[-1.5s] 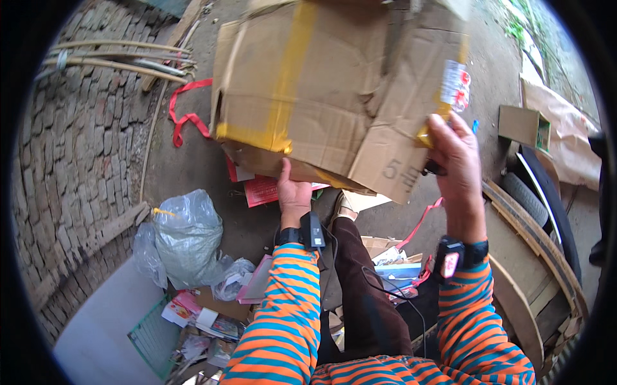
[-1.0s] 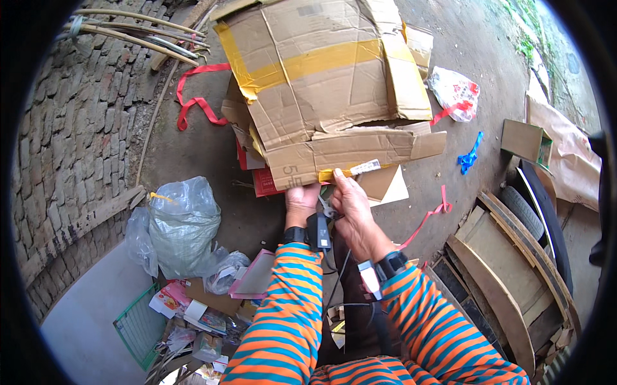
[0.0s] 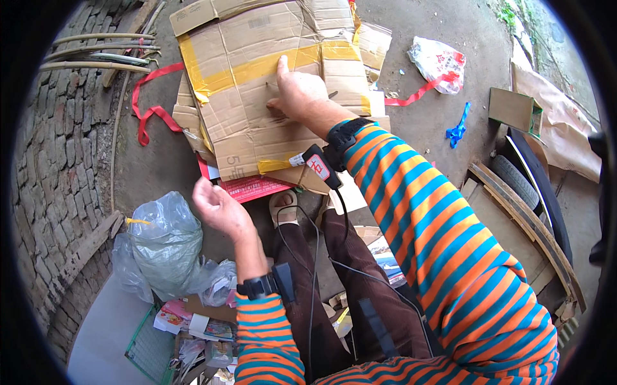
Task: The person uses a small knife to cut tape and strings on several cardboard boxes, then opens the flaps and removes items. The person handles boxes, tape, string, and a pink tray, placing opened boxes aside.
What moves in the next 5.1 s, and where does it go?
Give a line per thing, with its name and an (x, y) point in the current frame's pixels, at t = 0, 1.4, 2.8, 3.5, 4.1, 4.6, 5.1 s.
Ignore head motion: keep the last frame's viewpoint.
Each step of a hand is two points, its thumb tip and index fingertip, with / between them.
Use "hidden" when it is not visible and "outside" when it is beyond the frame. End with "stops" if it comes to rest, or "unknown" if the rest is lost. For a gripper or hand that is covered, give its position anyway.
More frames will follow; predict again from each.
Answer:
flattened brown box with yellow tape: (275, 82) (218, 103) (253, 94) (218, 140) (236, 113) (220, 125) (220, 125)
small knife: (332, 95) hidden hidden (392, 169) (407, 137) (457, 136) (370, 216)
left hand: (224, 180)/(207, 170) (252, 167)/(231, 156) (306, 211)/(304, 196) (317, 167)/(307, 154) (324, 198)/(318, 183) (319, 254)/(315, 237) (302, 313)/(301, 303)
right hand: (271, 104)/(286, 60) (305, 56)/(302, 42) (360, 50)/(365, 27) (370, 126)/(383, 139) (377, 103)/(386, 115) (424, 113)/(430, 120) (298, 298)/(303, 298)

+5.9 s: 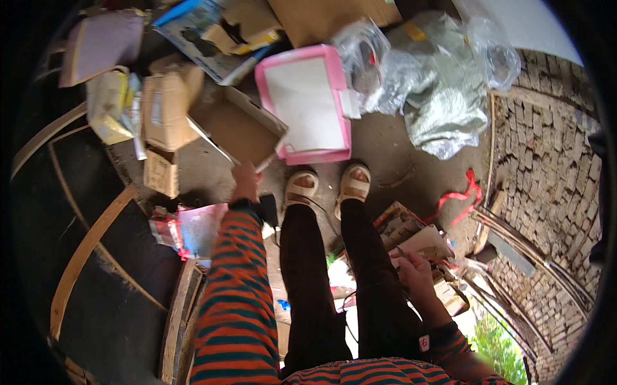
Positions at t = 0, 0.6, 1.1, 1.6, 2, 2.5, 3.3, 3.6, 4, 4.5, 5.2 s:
shallow cardboard box with white flaps: (237, 127) (253, 267) (122, 305) outside (227, 378) outside outside outside outside (177, 302) (306, 383)
small knife: (399, 253) hidden hidden hidden hidden hidden hidden hidden hidden hidden (342, 357)
left hand: (250, 156)/(249, 160) (221, 319)/(208, 293) (183, 358)/(160, 325) outside/(221, 368) outside/(248, 363) outside outside outside/(271, 382) outside outside outside/(354, 378)
right hand: (400, 258)/(394, 257) (346, 258)/(375, 206) (197, 315)/(213, 229) (515, 320)/(460, 369) (261, 372)/(243, 289) outside outside outside outside (166, 321)/(172, 297) (299, 372)/(303, 358)

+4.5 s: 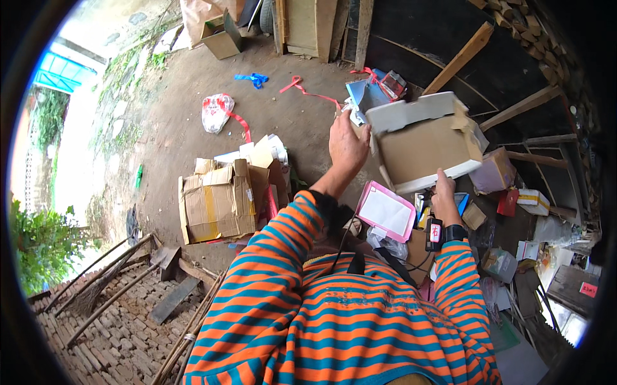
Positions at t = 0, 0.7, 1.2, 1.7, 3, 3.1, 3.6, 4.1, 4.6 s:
shallow cardboard box with white flaps: (424, 144) (372, 158) (374, 140) (359, 145) (304, 141) (277, 145) (187, 197) (206, 197) (220, 193)
small knife: hidden (394, 202) (383, 198) hidden hidden hidden (349, 182) (378, 229) (379, 261)
left hand: (368, 128)/(349, 110) (336, 170)/(345, 176) (317, 167)/(322, 170) (300, 155)/(290, 119) (262, 163)/(262, 160) (270, 179)/(273, 178) (207, 227)/(212, 226) (212, 233)/(210, 238) (229, 212)/(225, 206)
right hand: (439, 167)/(436, 170) (390, 173)/(387, 177) (377, 167)/(371, 173) (383, 162)/(389, 170) (356, 153)/(356, 147) (347, 156)/(347, 153) (345, 175)/(346, 182) (379, 227)/(378, 233) (377, 259)/(374, 263)

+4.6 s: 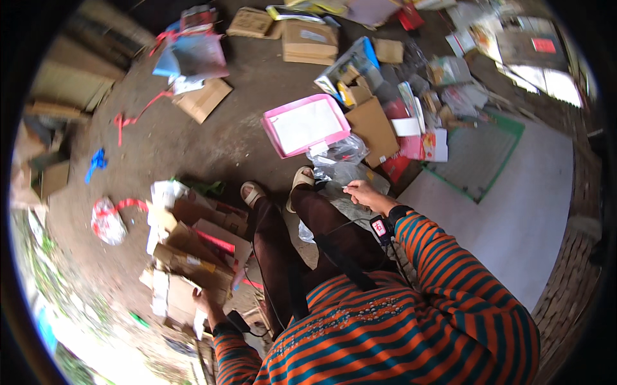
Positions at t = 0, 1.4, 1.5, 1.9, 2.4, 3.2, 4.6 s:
shallow cardboard box with white flaps: (178, 298) (152, 292) stops
pink tray with white inside: (306, 125) (218, 183) (207, 195) (187, 329) (198, 305) (205, 288) (193, 287)
small knife: (348, 189) (274, 180) (267, 184) (273, 203) (291, 185) (301, 197) (222, 238)
left hand: (202, 286)/(195, 283) (257, 248)/(261, 242) (254, 257)/(257, 251) (213, 288)/(208, 284) (180, 266)/(179, 261) (200, 278)/(186, 288) (185, 296)/(171, 299)
right hand: (345, 189)/(345, 194) (278, 179)/(278, 182) (272, 186)/(269, 188) (275, 207)/(273, 206) (292, 192)/(291, 189) (302, 202)/(300, 197) (225, 241)/(225, 236)

